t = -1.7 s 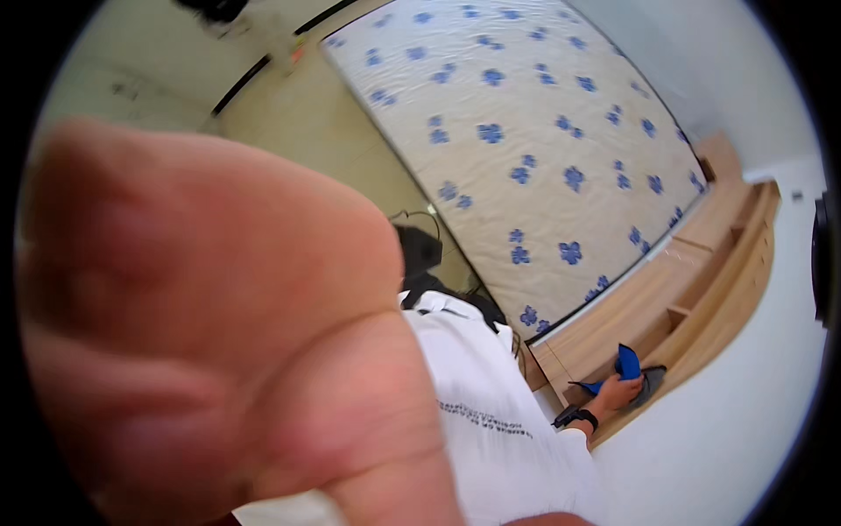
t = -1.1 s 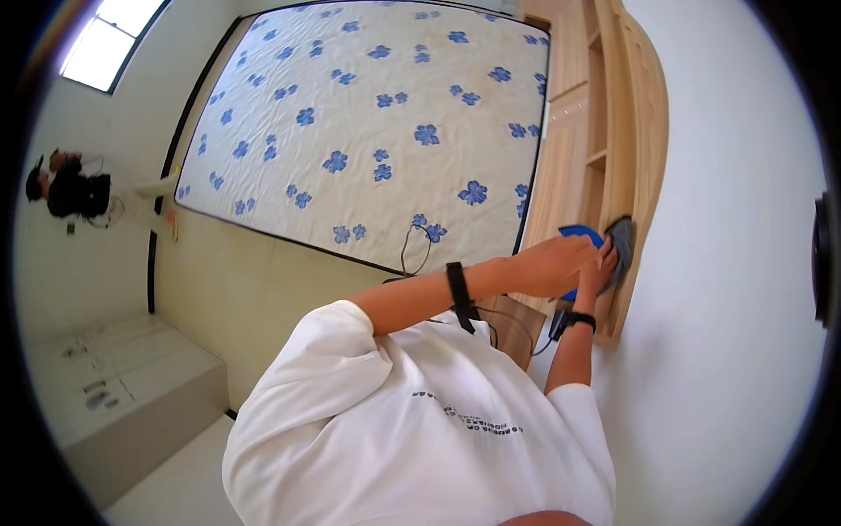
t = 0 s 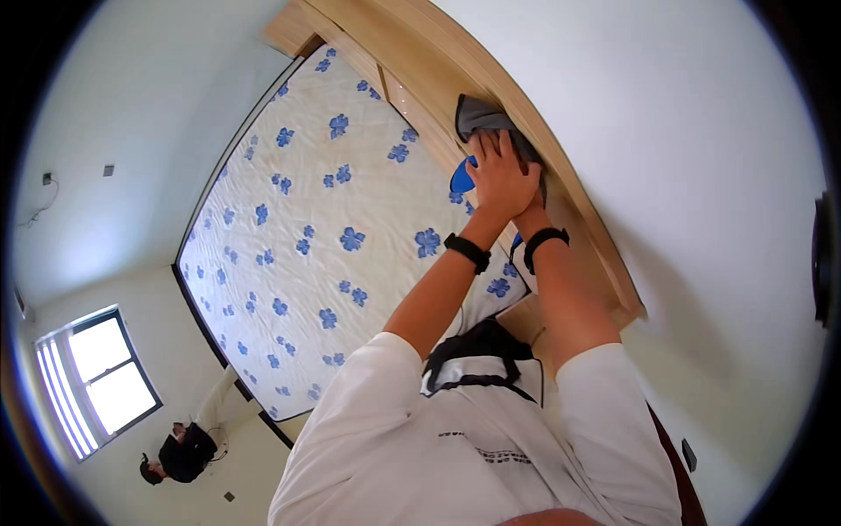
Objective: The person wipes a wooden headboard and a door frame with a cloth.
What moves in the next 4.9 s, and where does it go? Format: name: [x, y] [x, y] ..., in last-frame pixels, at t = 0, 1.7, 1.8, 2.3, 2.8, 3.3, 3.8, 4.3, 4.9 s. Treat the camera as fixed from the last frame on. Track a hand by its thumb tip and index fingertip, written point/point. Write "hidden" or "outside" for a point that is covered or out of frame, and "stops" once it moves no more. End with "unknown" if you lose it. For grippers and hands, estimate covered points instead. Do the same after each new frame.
blue and grey cleaning cloth: [484, 142] [526, 155] [532, 155] [602, 190] [549, 161] [468, 179] [493, 191] [513, 237] [519, 323]
left hand: [534, 163]/[499, 129] [508, 125]/[514, 126] [526, 139]/[530, 137] [575, 194]/[599, 185] [550, 143]/[578, 143] [463, 143]/[470, 143] [480, 188]/[495, 187] [517, 209]/[525, 212] [531, 350]/[530, 346]
right hand: [493, 180]/[496, 148] [508, 140]/[513, 136] [521, 146]/[526, 142] [586, 189]/[593, 180] [563, 159]/[575, 139] [481, 191]/[487, 168] [480, 205]/[488, 199] [503, 255]/[518, 252] [515, 314]/[525, 318]

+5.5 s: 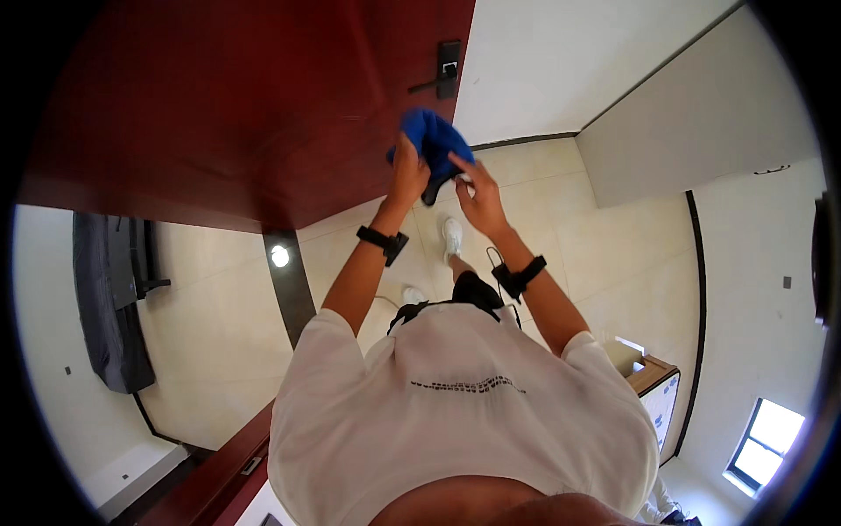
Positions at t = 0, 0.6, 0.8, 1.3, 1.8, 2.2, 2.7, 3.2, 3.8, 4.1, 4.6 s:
blue and grey cleaning cloth: [432, 145] [436, 170] [435, 176] [439, 165] [444, 183] [442, 210] [458, 205] [470, 184] [435, 186] [433, 202] [428, 207]
left hand: [419, 164]/[414, 134] [430, 193]/[422, 177] [431, 195]/[427, 188] [440, 180]/[437, 177] [442, 190]/[436, 183] [446, 217]/[445, 222] [455, 212]/[460, 200] [468, 196]/[461, 186] [431, 167]/[442, 183] [442, 187]/[442, 206] [430, 202]/[434, 200]
right hand: [462, 190]/[453, 166] [441, 188]/[436, 161] [443, 187]/[438, 163] [440, 178]/[438, 158] [441, 173]/[445, 173] [444, 196]/[454, 197] [458, 190]/[471, 185] [481, 178]/[490, 169] [443, 193]/[447, 172] [429, 237]/[421, 236] [446, 196]/[445, 198]

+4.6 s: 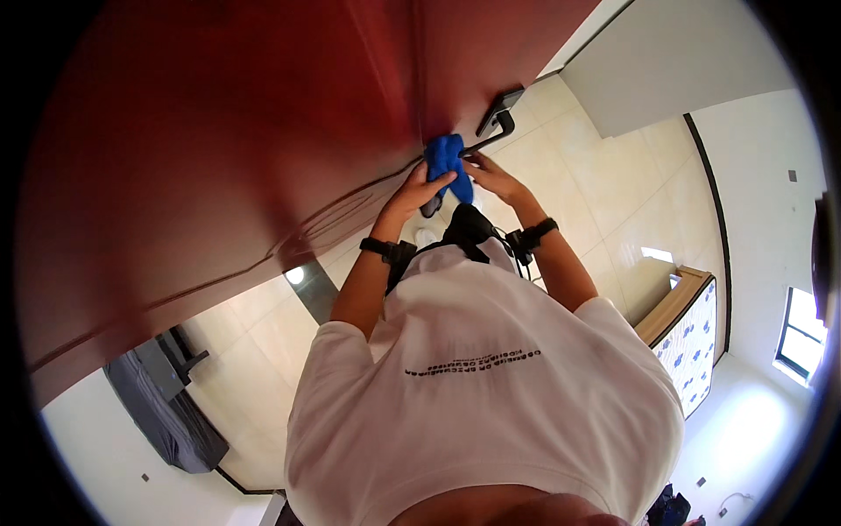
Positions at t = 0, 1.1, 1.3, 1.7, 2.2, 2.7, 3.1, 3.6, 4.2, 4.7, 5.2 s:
blue and grey cleaning cloth: [447, 167] [452, 133] [442, 131] [475, 151] [491, 153] [476, 152] [500, 157] [482, 166] [402, 222] [420, 193] [248, 198]
left hand: [453, 169]/[451, 156] [475, 150]/[464, 138] [475, 147]/[465, 135] [471, 162]/[467, 155] [482, 166]/[478, 156] [472, 156]/[468, 141] [481, 163]/[475, 145] [451, 214]/[458, 187] [295, 278]/[302, 263] [156, 378]/[156, 368] [104, 353]/[83, 356]
right hand: [467, 152]/[461, 145] [461, 136]/[461, 134] [454, 132]/[448, 129] [480, 141]/[470, 144] [494, 148]/[482, 142] [483, 144]/[475, 139] [510, 151]/[497, 140] [493, 170]/[501, 154] [411, 221]/[416, 201] [423, 183]/[446, 169] [256, 235]/[271, 194]

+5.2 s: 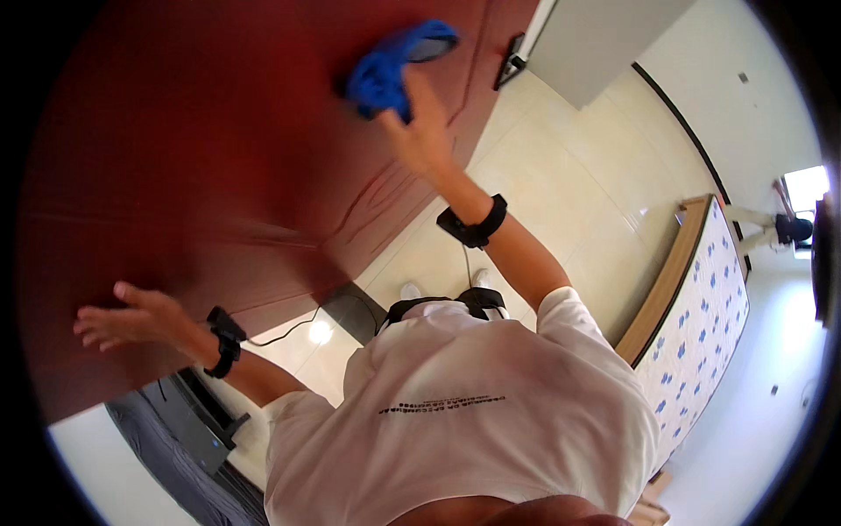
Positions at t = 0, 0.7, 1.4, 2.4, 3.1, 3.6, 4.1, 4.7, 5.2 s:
blue and grey cleaning cloth: [390, 68] [489, 98] [479, 87] [374, 257] [253, 429] [331, 385] [312, 369] [298, 380] [319, 419]
left hand: [119, 299]/[81, 310] [211, 435]/[176, 446] [196, 428]/[168, 440] [214, 470]/[196, 493] [223, 475]/[199, 482] [351, 423]/[320, 411] [324, 399]/[306, 387] [308, 400]/[291, 390] [317, 422]/[301, 434]
right hand: [393, 107]/[412, 68] [500, 79]/[486, 76] [478, 83]/[481, 86] [377, 233]/[352, 218] [246, 403]/[211, 428] [336, 390]/[313, 396] [318, 381]/[296, 391] [316, 378]/[281, 389] [346, 408]/[318, 423]

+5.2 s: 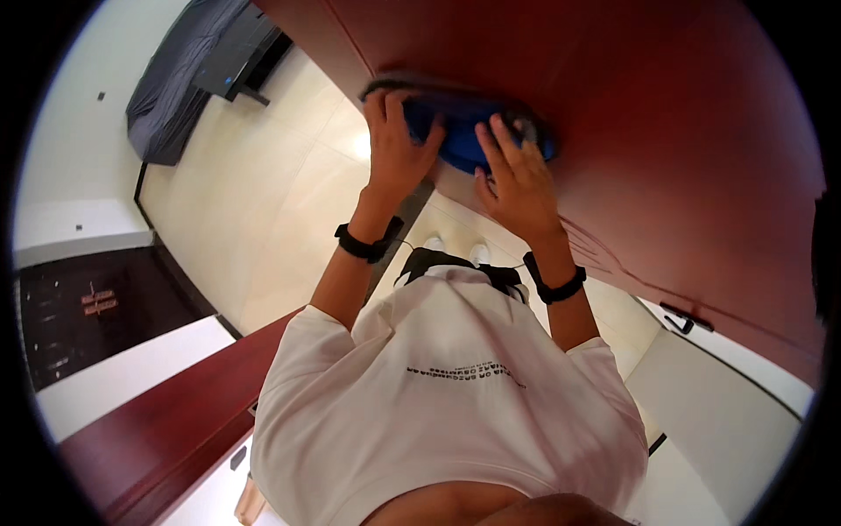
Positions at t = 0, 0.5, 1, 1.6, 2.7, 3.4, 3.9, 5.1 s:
blue and grey cleaning cloth: [460, 129] [459, 171] [342, 15] outside [254, 13] outside [279, 29] [196, 105]
left hand: [439, 125]/[418, 102] [453, 179]/[464, 157] [321, 55]/[324, 29] [221, 18]/[222, 3] [252, 13]/[265, 5] outside [260, 19]/outside [171, 112]/[181, 114]
right hand: [484, 167]/[476, 128] [483, 203]/[487, 184] [330, 47]/[354, 13] outside [249, 16]/outside outside [291, 36]/[311, 36] [214, 104]/[218, 99]

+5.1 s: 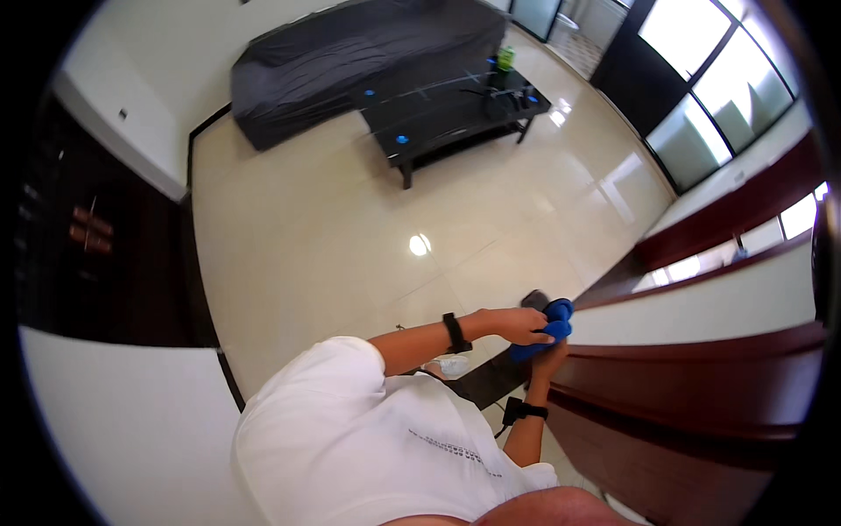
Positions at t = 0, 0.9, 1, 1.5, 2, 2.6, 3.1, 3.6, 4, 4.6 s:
blue and grey cleaning cloth: [545, 326] [396, 458] [385, 472] outside outside outside outside outside hidden hidden
left hand: [550, 340]/[539, 335] [389, 470]/[364, 458] [382, 487]/[358, 482] outside outside outside unknown
right hand: [548, 330]/[551, 324] [396, 439]/[397, 437] [382, 451]/[379, 449] outside outside outside unknown

